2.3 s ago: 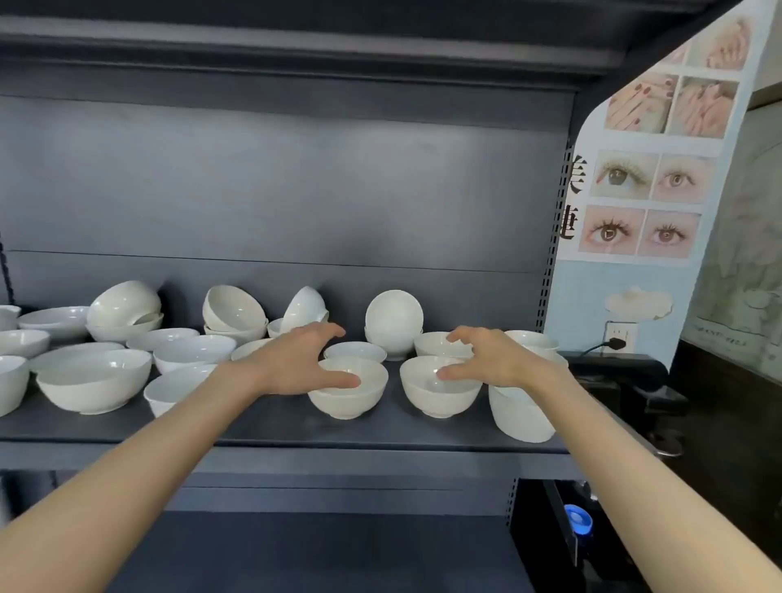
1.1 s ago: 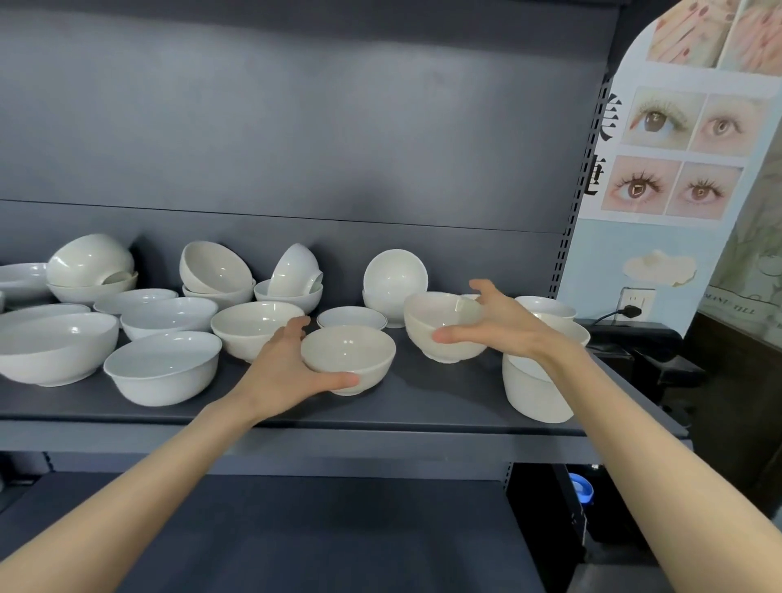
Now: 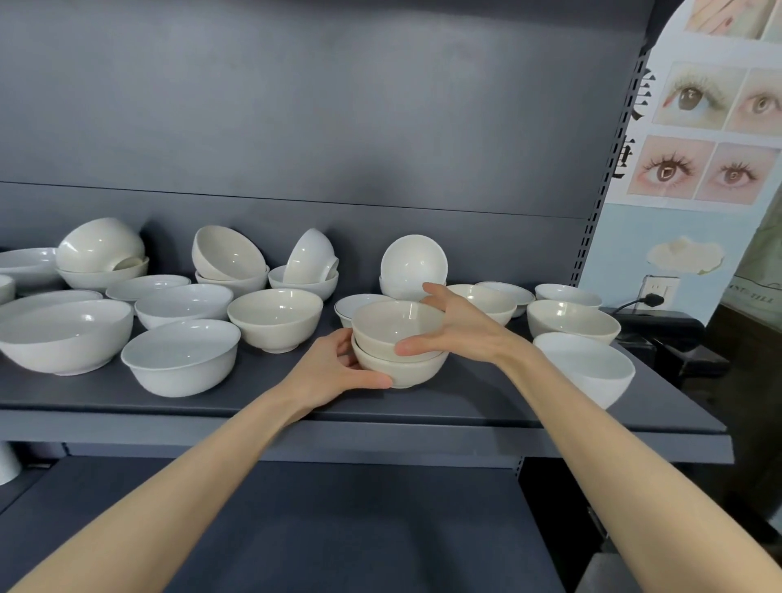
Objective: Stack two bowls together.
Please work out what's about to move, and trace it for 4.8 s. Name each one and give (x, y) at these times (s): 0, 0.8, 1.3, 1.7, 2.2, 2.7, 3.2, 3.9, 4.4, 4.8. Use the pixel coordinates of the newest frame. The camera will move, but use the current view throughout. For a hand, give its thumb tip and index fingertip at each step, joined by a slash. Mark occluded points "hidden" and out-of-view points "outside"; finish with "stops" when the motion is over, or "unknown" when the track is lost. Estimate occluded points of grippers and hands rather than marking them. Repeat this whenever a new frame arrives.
cream ceramic bowl: (398, 368) (401, 366) (477, 291) (499, 286) (490, 299) (487, 304) (486, 304) (482, 305) (501, 275) (569, 275)
cream ceramic bowl: (398, 331) (404, 329) (479, 256) (502, 258) (489, 273) (487, 280) (486, 280) (482, 282) (502, 250) (572, 249)
cream ceramic bowl: (485, 302) (485, 302) (485, 302) (485, 302) (485, 302) (485, 302) (490, 317) (485, 318) (503, 291) (570, 291)
left hand: (386, 386)/(378, 338) (390, 380)/(384, 340) (472, 303)/(442, 267) (498, 292)/(470, 266) (489, 304)/(460, 280) (485, 310)/(465, 291) (487, 319)/(467, 289) (487, 330)/(452, 298) (498, 300)/(468, 266) (560, 298)/(535, 266)
right hand: (393, 348)/(419, 282) (421, 349)/(425, 321) (498, 273)/(501, 251) (523, 270)/(515, 254) (508, 286)/(500, 264) (507, 294)/(500, 276) (506, 296)/(497, 278) (504, 306)/(498, 285) (526, 278)/(519, 257) (593, 274)/(591, 253)

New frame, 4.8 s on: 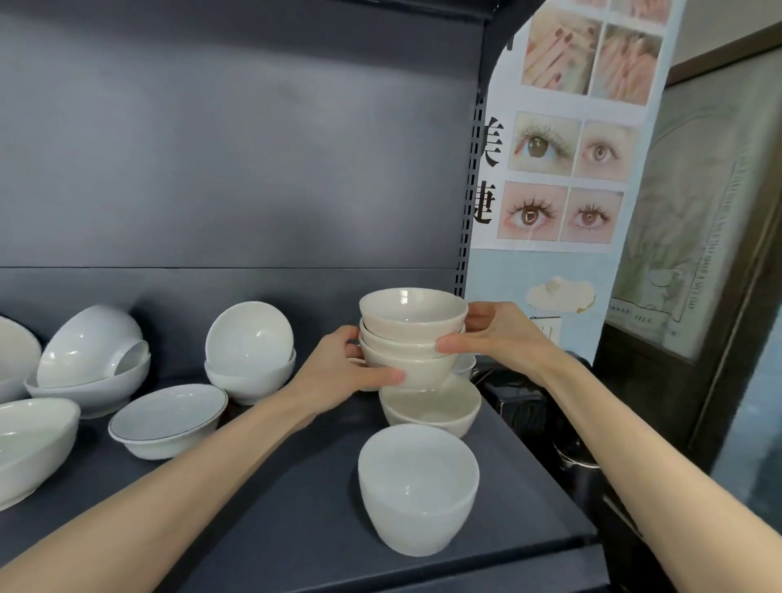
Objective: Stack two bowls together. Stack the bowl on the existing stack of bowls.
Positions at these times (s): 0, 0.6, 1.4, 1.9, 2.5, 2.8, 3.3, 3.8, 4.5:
cream ceramic bowl: (412, 348) (432, 381) (399, 391) (314, 388) (310, 387) stops
cream ceramic bowl: (413, 315) (434, 348) (399, 356) (314, 355) (309, 355) (310, 355) (302, 364) stops
cream ceramic bowl: (412, 370) (432, 403) (399, 409) (316, 406) (312, 406) (308, 407) stops
cream ceramic bowl: (429, 406) (429, 406) (401, 424) (318, 429) (314, 429) (310, 429) stops
left hand: (402, 379)/(379, 337) (425, 412)/(404, 365) (387, 420)/(367, 380) (309, 414)/(272, 386) (306, 428)/(271, 392) (296, 426)/(267, 399) (246, 417)/(231, 365) outside outside
right hand: (437, 347)/(438, 318) (455, 380)/(458, 353) (422, 391)/(422, 356) (341, 385)/(338, 352) (339, 388)/(337, 354) (337, 386)/(342, 358) (343, 391)/(355, 346) (160, 441)/(179, 344) outside

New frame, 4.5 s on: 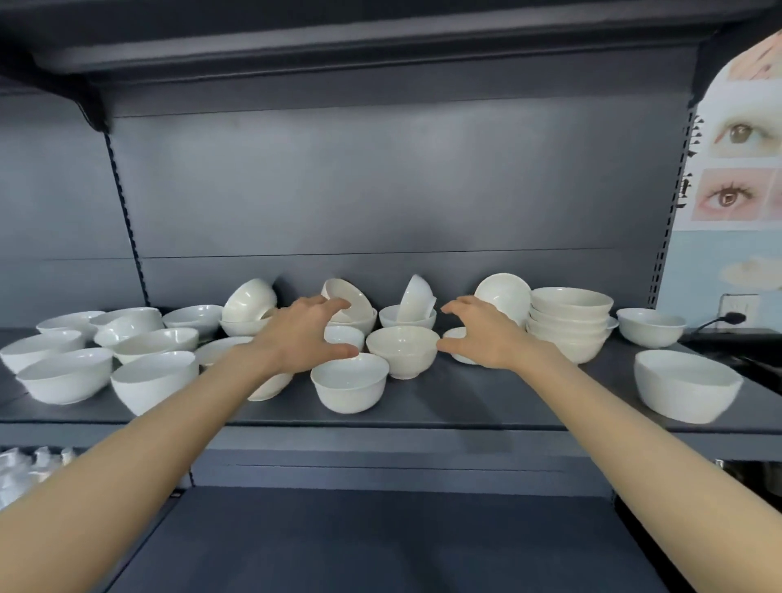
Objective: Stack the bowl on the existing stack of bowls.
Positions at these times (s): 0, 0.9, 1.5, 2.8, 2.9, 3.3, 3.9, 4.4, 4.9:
cream ceramic bowl: (402, 351) (404, 346) (430, 292) (575, 284) (576, 286) (574, 289) stops
left hand: (360, 347)/(350, 298) (396, 359)/(390, 334) (420, 303)/(414, 288) (578, 288)/(557, 276) (586, 289)/(556, 281) (590, 295)/(552, 294) (588, 297)/(552, 293) (531, 283)/(507, 263) (364, 277)/(358, 240)
right hand: (436, 339)/(440, 308) (417, 366)/(425, 338) (445, 311)/(458, 274) (599, 302)/(595, 289) (600, 303)/(594, 291) (600, 308)/(592, 297) (600, 312)/(595, 302) (585, 284)/(586, 253) (427, 277)/(428, 249)

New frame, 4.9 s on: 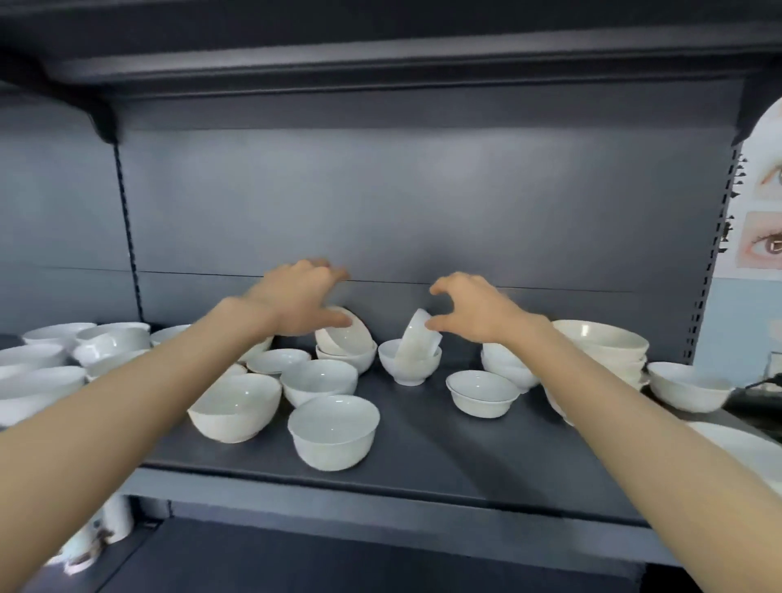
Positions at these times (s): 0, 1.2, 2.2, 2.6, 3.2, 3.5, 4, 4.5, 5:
cream ceramic bowl: (601, 363) (601, 363) (601, 363) (601, 363) (601, 363) (601, 363) (601, 363) (601, 363) (592, 383)
cream ceramic bowl: (601, 353) (601, 353) (601, 353) (601, 353) (601, 353) (601, 353) (601, 353) (601, 353) (591, 370)
cream ceramic bowl: (605, 377) (605, 377) (605, 377) (605, 377) (605, 377) (605, 377) (605, 377) (605, 377) (594, 397)
cream ceramic bowl: (565, 407) (565, 407) (565, 407) (565, 407) (565, 407) (565, 407) (565, 407) (565, 407) (585, 416)
cream ceramic bowl: (599, 339) (599, 339) (599, 339) (599, 339) (599, 339) (599, 339) (599, 339) (599, 339) (594, 354)
cream ceramic bowl: (235, 407) (210, 405) (326, 334) (531, 329) (627, 301) (607, 312) (603, 324) (605, 327) (597, 331)
left hand: (353, 314)/(351, 270) (208, 444)/(191, 391) (325, 359)/(324, 317) (520, 361)/(501, 321) (618, 323)/(584, 291) (597, 328)/(568, 304) (592, 335)/(568, 318) (589, 336)/(585, 326) (599, 380)/(558, 337)
right hand: (426, 317)/(430, 284) (228, 418)/(259, 357) (346, 337)/(388, 285) (551, 333)/(591, 298) (651, 306)/(681, 295) (627, 316)/(641, 302) (621, 329)/(627, 311) (622, 335)/(630, 328) (618, 340)/(621, 314)

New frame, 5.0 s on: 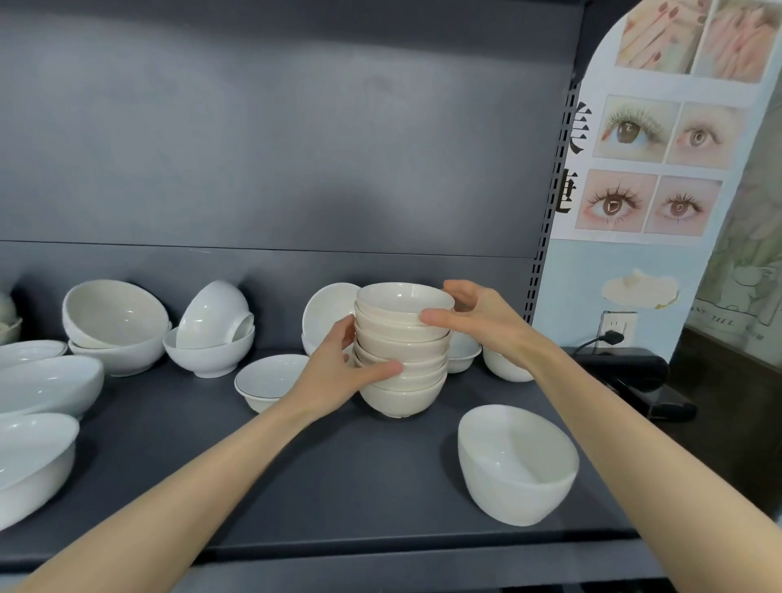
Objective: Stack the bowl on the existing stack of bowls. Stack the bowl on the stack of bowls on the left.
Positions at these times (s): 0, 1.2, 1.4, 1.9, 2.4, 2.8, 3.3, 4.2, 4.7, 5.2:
cream ceramic bowl: (402, 366) (375, 367) (373, 367) (375, 348) stops
cream ceramic bowl: (402, 350) (377, 350) (376, 350) (375, 332) stops
cream ceramic bowl: (402, 381) (375, 382) (373, 382) (374, 366) stops
cream ceramic bowl: (401, 401) (375, 402) (373, 402) (374, 392) stops
cream ceramic bowl: (402, 331) (377, 332) (376, 332) (374, 317) stops
cream ceramic bowl: (403, 304) (379, 305) (377, 305) (374, 299) stops
deep white bowl: (517, 463) (517, 463) (517, 463) (517, 463) (513, 462) (513, 463) (415, 436) outside outside outside
left hand: (399, 364)/(369, 312) (369, 384)/(346, 323) (368, 382)/(343, 323) (381, 398)/(369, 387) (528, 544)/(471, 444) (535, 528)/(485, 454) (409, 502)/(386, 423) unknown
right hand: (418, 316)/(441, 282) (392, 335)/(409, 304) (390, 335)/(406, 304) (455, 357)/(465, 332) (536, 444)/(525, 406) (539, 479)/(530, 405) (440, 442)/(445, 382) outside outside outside

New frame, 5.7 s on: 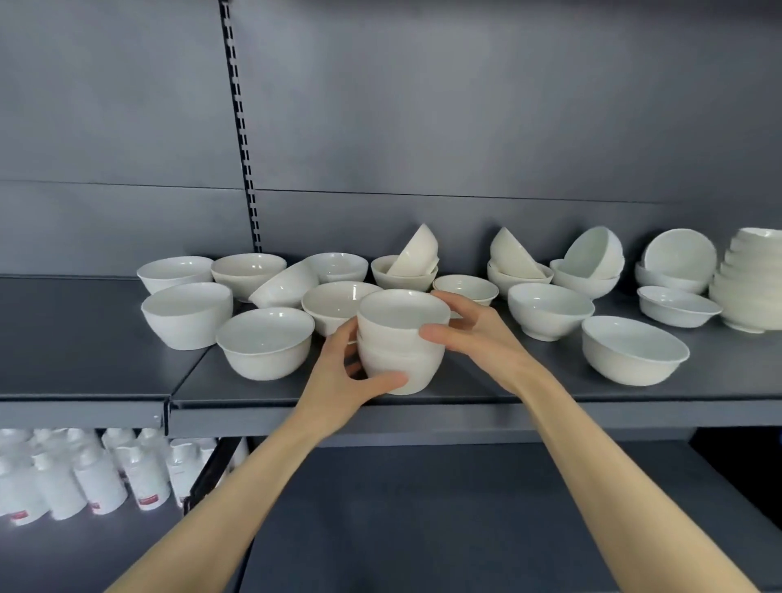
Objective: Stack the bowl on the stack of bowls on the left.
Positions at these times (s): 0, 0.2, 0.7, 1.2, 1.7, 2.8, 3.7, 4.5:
deep white bowl: (402, 322) (403, 322) (387, 290) (219, 220) (136, 232) (160, 250) (147, 250) (154, 253)
deep white bowl: (401, 367) (403, 367) (390, 346) (239, 277) (160, 281) (175, 287) (157, 286) (159, 286)
left hand: (404, 376)/(377, 314) (405, 377)/(376, 313) (389, 354)/(360, 291) (229, 282)/(206, 222) (156, 283)/(133, 234) (173, 298)/(165, 253) (164, 289)/(154, 253) (235, 335)/(218, 292)
right hand: (416, 329)/(419, 295) (419, 328)/(419, 292) (409, 301)/(405, 262) (246, 228)/(254, 200) (169, 240)/(180, 217) (182, 260)/(208, 241) (178, 252)/(218, 234) (313, 308)/(324, 279)

